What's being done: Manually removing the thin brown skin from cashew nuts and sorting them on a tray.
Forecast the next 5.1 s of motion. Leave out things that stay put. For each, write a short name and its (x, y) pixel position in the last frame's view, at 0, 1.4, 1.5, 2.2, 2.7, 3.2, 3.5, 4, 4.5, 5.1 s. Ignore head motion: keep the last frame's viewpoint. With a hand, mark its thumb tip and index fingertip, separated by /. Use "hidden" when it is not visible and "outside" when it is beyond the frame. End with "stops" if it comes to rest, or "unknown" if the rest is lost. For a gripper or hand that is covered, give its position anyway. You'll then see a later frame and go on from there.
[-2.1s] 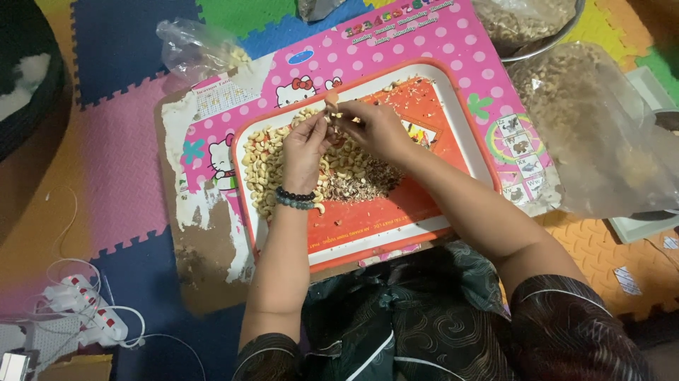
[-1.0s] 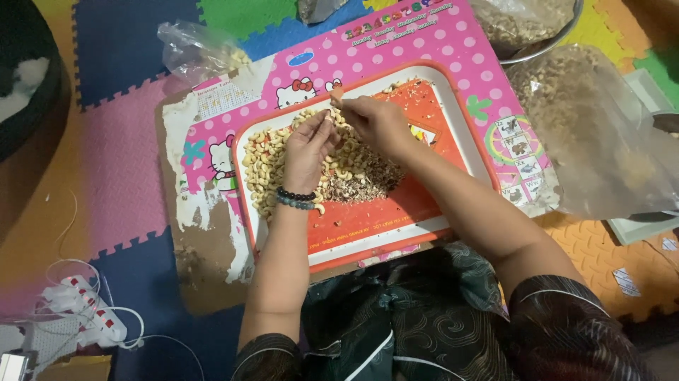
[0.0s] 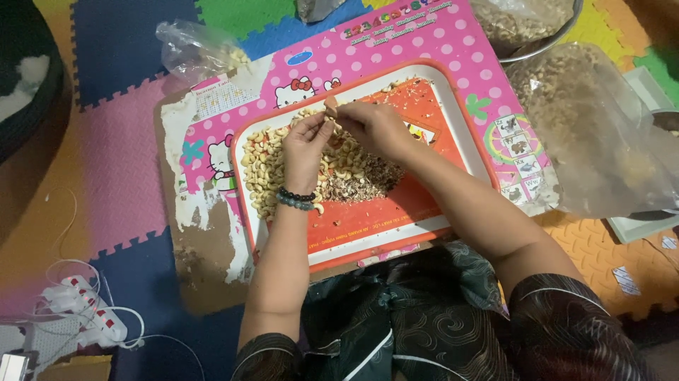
small black-handled peeling knife: hidden (340, 119) (345, 117) (379, 102) (362, 126) (420, 81) (415, 83) (360, 108) (340, 117) (341, 116)
left hand: (333, 121)/(327, 115) (316, 118)/(321, 114) (317, 119)/(322, 118) (322, 125)/(321, 113) (339, 128)/(334, 116) (307, 131)/(308, 114) (332, 132)/(330, 116) (333, 123)/(341, 115) (323, 122)/(326, 113) (326, 122)/(325, 113)
right hand: (344, 121)/(334, 112) (335, 125)/(328, 110) (340, 120)/(330, 111) (372, 112)/(368, 102) (351, 138)/(344, 124) (402, 82)/(395, 57) (394, 86)/(384, 61) (343, 124)/(343, 80) (340, 121)/(329, 111) (341, 121)/(328, 106)

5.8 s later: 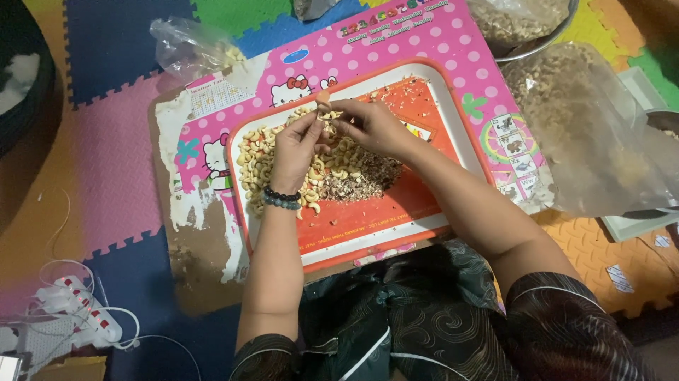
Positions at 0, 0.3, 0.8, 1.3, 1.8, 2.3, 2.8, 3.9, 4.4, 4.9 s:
small black-handled peeling knife: (337, 117) (338, 117) (339, 117) (341, 116) (399, 84) (372, 102) (355, 106) (379, 93) (358, 101) (340, 115)
cashew nut: hidden hidden hidden hidden hidden hidden hidden (346, 119) (338, 116) (321, 114)
left hand: (317, 121)/(317, 112) (318, 121)/(319, 114) (317, 121)/(321, 117) (322, 123)/(320, 115) (310, 130)/(305, 114) (335, 133)/(338, 124) (334, 126)/(333, 109) (342, 134)/(342, 117) (337, 126)/(335, 112) (318, 120)/(314, 110)
right hand: (336, 121)/(324, 107) (334, 123)/(324, 108) (338, 120)/(327, 119) (345, 111)/(334, 99) (386, 86)/(383, 56) (357, 113)/(352, 78) (342, 117)/(335, 82) (371, 98)/(361, 69) (345, 118)/(337, 72) (334, 119)/(325, 101)

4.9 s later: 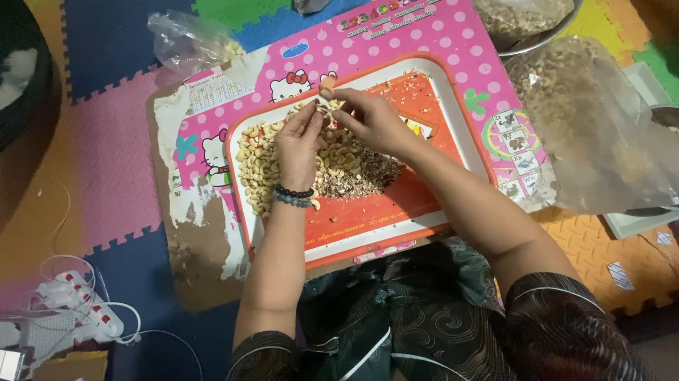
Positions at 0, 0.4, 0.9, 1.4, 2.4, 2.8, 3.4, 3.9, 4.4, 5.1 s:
right hand: (335, 113)/(327, 95) (332, 115)/(324, 100) (336, 115)/(327, 106) (335, 115)/(326, 109) (334, 119)/(326, 106) (335, 117)/(326, 105) (335, 109)/(328, 101) (344, 106)/(337, 97) (368, 116)/(359, 101) (373, 123)/(366, 109)

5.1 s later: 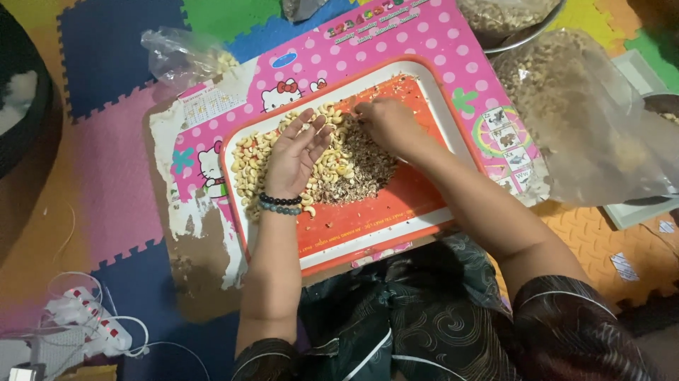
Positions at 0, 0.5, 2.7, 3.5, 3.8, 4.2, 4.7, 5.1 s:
small black-handled peeling knife: hidden hidden (396, 141) (396, 141) (396, 141) (380, 95) (346, 83) (328, 95)
cashew nut: hidden hidden hidden hidden hidden hidden (331, 108) (311, 112)
left hand: (309, 128)/(310, 111) (279, 129)/(274, 108) (332, 132)/(332, 126) (347, 146)/(340, 123) (314, 128)/(316, 110) (312, 128)/(314, 113) (328, 125)/(326, 109) (304, 112)/(313, 106)
right hand: (365, 126)/(358, 112) (367, 107)/(362, 90) (608, 171)/(606, 146) (363, 106)/(372, 101) (393, 130)/(380, 111) (389, 112)/(375, 86) (337, 110)/(335, 64) (318, 114)/(319, 84)

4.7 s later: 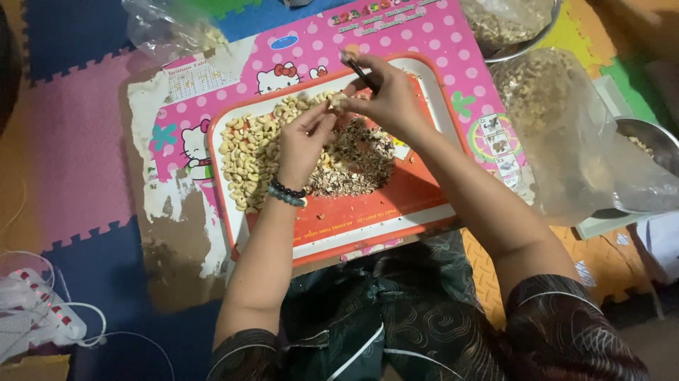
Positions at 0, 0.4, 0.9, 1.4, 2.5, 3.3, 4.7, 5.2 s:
small black-handled peeling knife: (365, 78) (348, 89) (332, 100) (334, 105) (332, 108) (337, 108) stops
cashew nut: (336, 103) (317, 105) (308, 101) (310, 102) (314, 106) (315, 108) (323, 110) (323, 111)
left hand: (331, 120)/(329, 104) (310, 104)/(318, 98) (302, 106)/(305, 98) (305, 107)/(303, 97) (311, 108)/(310, 103) (313, 111)/(311, 99) (315, 116)/(316, 100) (316, 117)/(316, 102)
right hand: (343, 105)/(345, 58) (325, 107)/(328, 77) (335, 109)/(328, 93) (336, 110)/(326, 101) (336, 117)/(325, 104) (330, 112)/(324, 108) (337, 114)/(330, 103) (339, 113)/(330, 105)

